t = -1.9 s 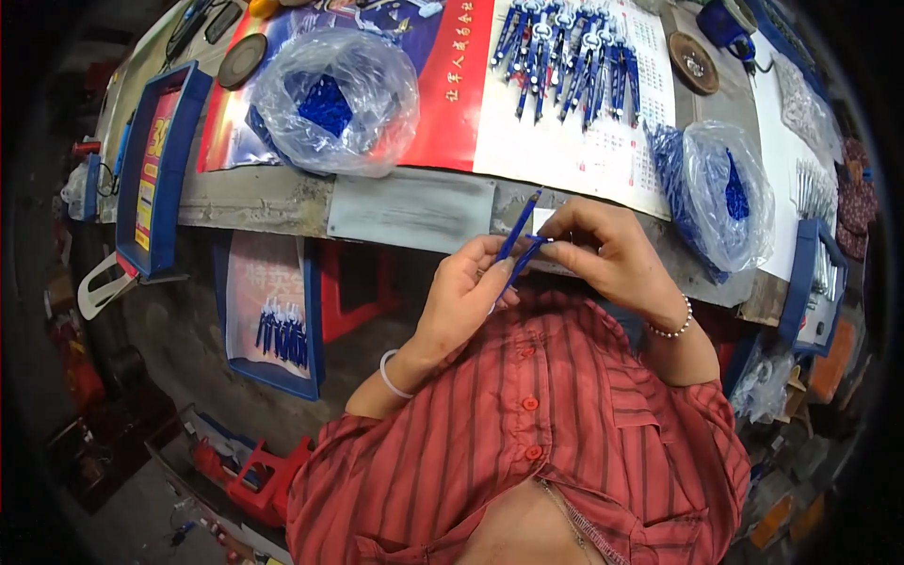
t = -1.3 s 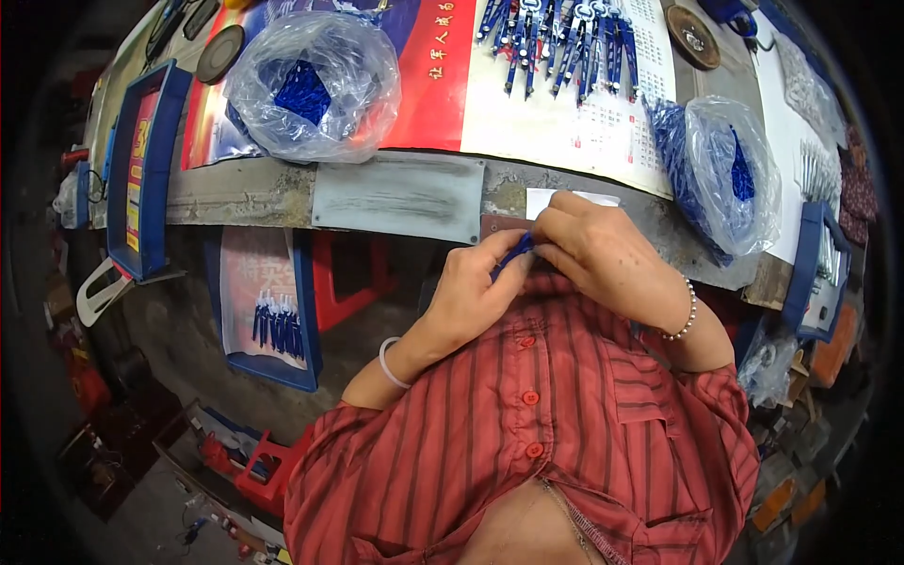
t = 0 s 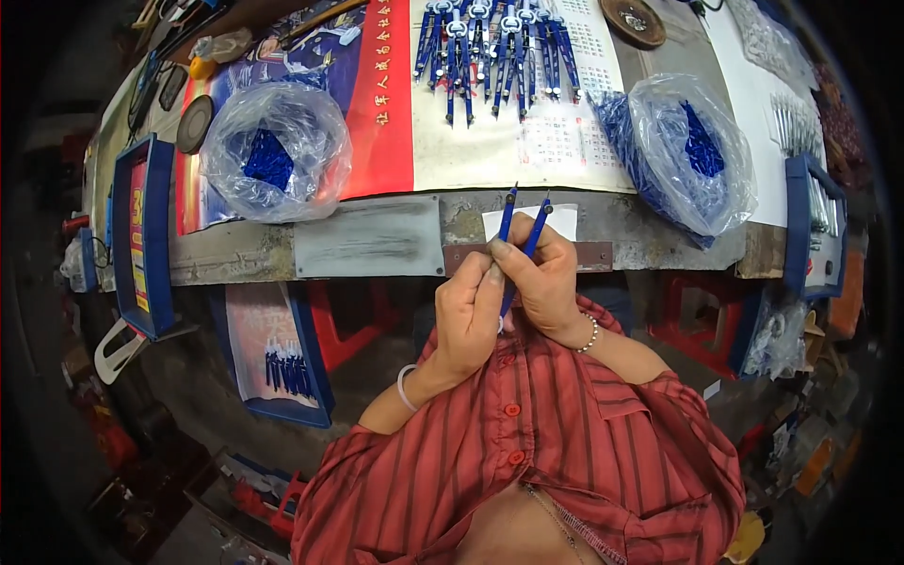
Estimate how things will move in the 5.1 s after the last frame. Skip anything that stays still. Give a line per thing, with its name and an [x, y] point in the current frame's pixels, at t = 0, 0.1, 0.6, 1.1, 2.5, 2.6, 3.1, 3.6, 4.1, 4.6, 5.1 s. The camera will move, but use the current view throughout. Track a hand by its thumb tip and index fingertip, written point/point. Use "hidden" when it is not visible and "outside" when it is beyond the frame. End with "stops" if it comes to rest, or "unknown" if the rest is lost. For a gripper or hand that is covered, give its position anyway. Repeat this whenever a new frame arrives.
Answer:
blue drawing compass: [514, 257] [513, 256] [505, 257] [497, 251] [484, 269] [487, 265] [501, 247] [496, 266] [508, 232] [530, 195] [541, 161]
left hand: [495, 270]/[505, 282] [494, 270]/[505, 280] [489, 267]/[499, 284] [481, 261]/[491, 282] [500, 275]/[501, 240] [498, 276]/[499, 243] [501, 271]/[499, 232] [507, 271]/[502, 235] [499, 264]/[499, 224] [481, 189]/[468, 143] [530, 213]/[527, 222]
right hand: [497, 247]/[505, 261] [497, 241]/[508, 259] [502, 216]/[507, 227] [507, 244]/[507, 246] [505, 244]/[512, 242] [507, 246]/[516, 246] [494, 260]/[499, 250] [511, 239]/[524, 240] [500, 250]/[513, 247] [583, 216]/[582, 196] [551, 177]/[549, 162]

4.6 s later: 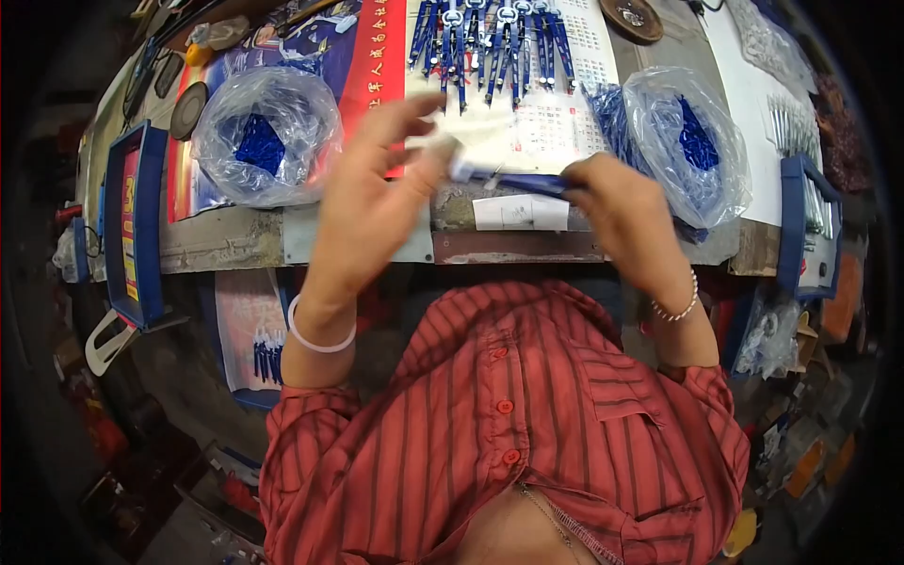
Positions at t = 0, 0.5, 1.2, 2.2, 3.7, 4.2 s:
blue drawing compass: [520, 181] [531, 147] [517, 154] [518, 159] [516, 177] [514, 244]
left hand: [468, 171]/[457, 125] [520, 200]/[517, 209] [509, 204]/[501, 199] [508, 208]/[500, 195] [507, 244]/[508, 226] [497, 301]/[503, 295]
right hand: [574, 203]/[573, 182] [541, 163]/[540, 149] [511, 124]/[508, 136] [504, 138]/[506, 141] [526, 214]/[523, 196] [521, 262]/[514, 266]

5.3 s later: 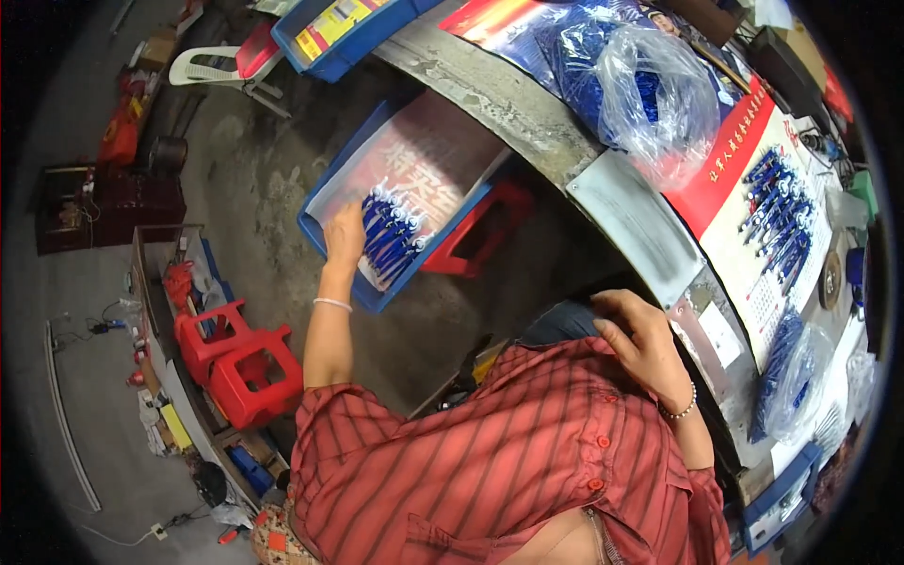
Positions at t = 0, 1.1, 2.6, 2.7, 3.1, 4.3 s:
blue drawing compass: hidden [793, 253] [700, 358] [698, 354] [724, 349] [726, 341]
small blue plastic insert: hidden hidden hidden hidden [775, 384] [737, 373]
left hand: [359, 214]/[360, 208] [589, 289]/[605, 281] [702, 372]/[707, 352] [700, 370]/[705, 347] [731, 343]/[734, 341] [719, 368]/[732, 336]
right hand: [605, 321]/[605, 297] [795, 255]/[805, 251] [798, 378]/[803, 376] [803, 386]/[807, 386] [775, 402]/[788, 398] [732, 380]/[739, 363]

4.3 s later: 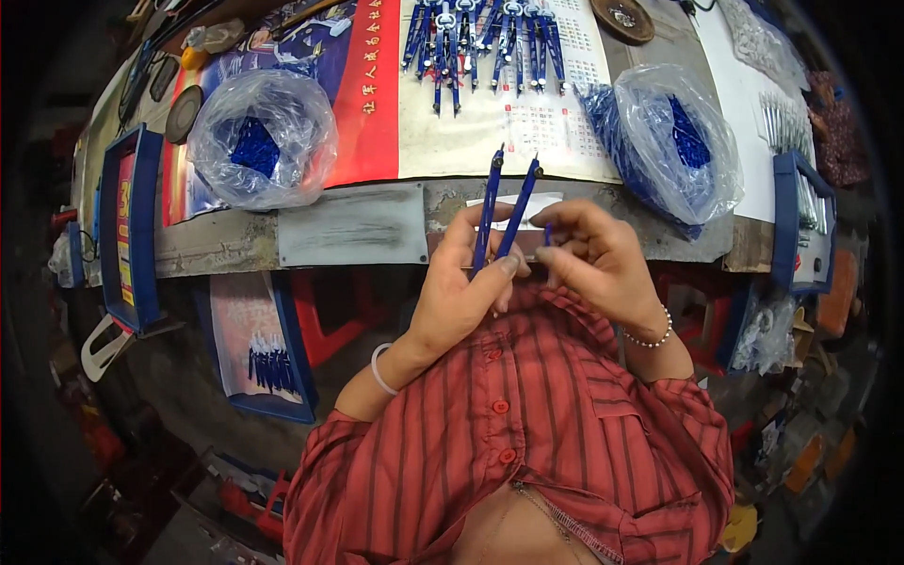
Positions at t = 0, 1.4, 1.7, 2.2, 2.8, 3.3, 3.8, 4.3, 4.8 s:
blue drawing compass: [499, 226] [417, 273] [400, 282] [391, 273] [402, 255] [440, 244] [455, 243] [455, 237] [485, 251]
small blue plastic insert: hidden hidden hidden hidden [338, 131] [447, 191] [459, 209] hidden hidden
left hand: [513, 260]/[507, 211] [401, 279]/[427, 276] [390, 286]/[402, 287] [382, 276]/[396, 276] [396, 269]/[404, 262] [437, 255]/[443, 247] [457, 256]/[460, 240] [450, 253]/[456, 235] [469, 269]/[479, 271]
right hand: [546, 253]/[540, 227] [378, 144]/[371, 141] [270, 150]/[265, 140] [268, 138]/[268, 129] [329, 126]/[330, 118] [449, 164]/[445, 168] [459, 213]/[458, 209] [461, 236]/[464, 206] [470, 228]/[480, 242]

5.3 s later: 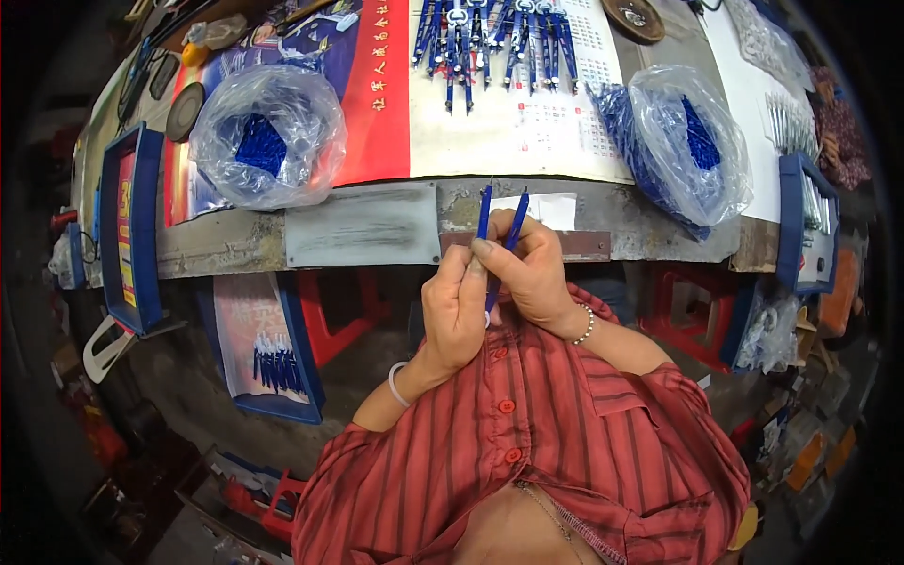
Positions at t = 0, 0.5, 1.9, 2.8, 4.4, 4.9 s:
blue drawing compass: [494, 250] [506, 246] [507, 241] [503, 213] [508, 232] [506, 235]
left hand: [477, 260]/[487, 272] [489, 258]/[499, 268] [512, 253]/[509, 242] [511, 224]/[508, 205] [486, 226]/[513, 224] [519, 254]/[519, 238]
right hand: [478, 243]/[482, 242] [495, 214]/[504, 238] [697, 134]/[702, 130] [574, 244]/[568, 231] [550, 215]/[545, 208] [528, 218]/[540, 181]

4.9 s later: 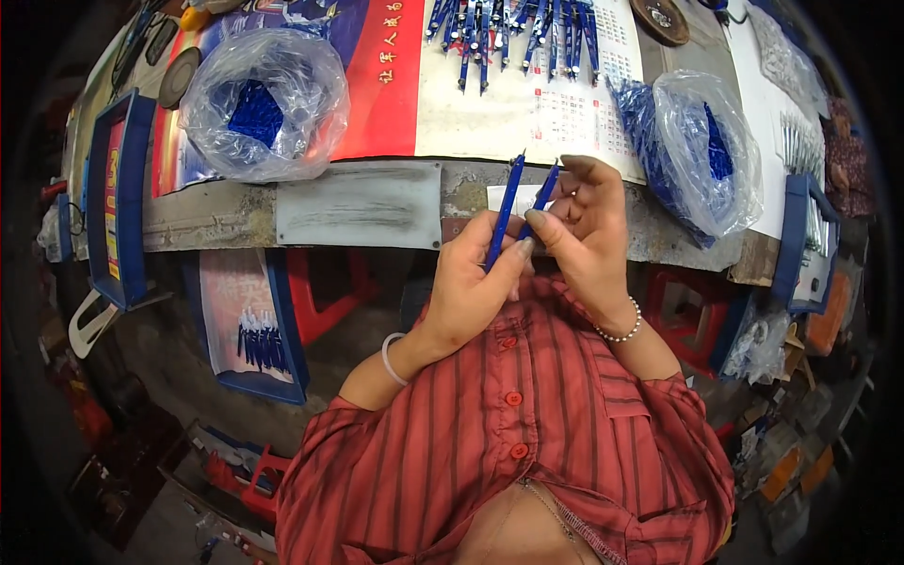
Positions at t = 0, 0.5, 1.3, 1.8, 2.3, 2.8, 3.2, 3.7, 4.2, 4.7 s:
blue drawing compass: [513, 226] [473, 259] [411, 254] [417, 244] [460, 210] [500, 228] [495, 237] [522, 233] [526, 246] [518, 230]
small blue plastic insert: hidden hidden hidden [324, 101] [494, 229] [525, 232] hidden hidden hidden hidden
left hand: [524, 248]/[525, 231] [462, 249]/[494, 269] [399, 253]/[413, 259] [406, 248]/[421, 250] [444, 228]/[454, 222] [496, 243]/[501, 226] [501, 249]/[503, 223] [497, 251]/[506, 235] [508, 258]/[513, 268] [493, 249]/[503, 256]
right hand: [537, 211]/[553, 173] [488, 218]/[475, 201] [282, 99]/[272, 92] [341, 115]/[339, 102] [501, 236]/[504, 222] [545, 208]/[534, 193] [521, 215]/[512, 206] [514, 225]/[542, 180] [518, 206]/[527, 233] [503, 212]/[508, 229]

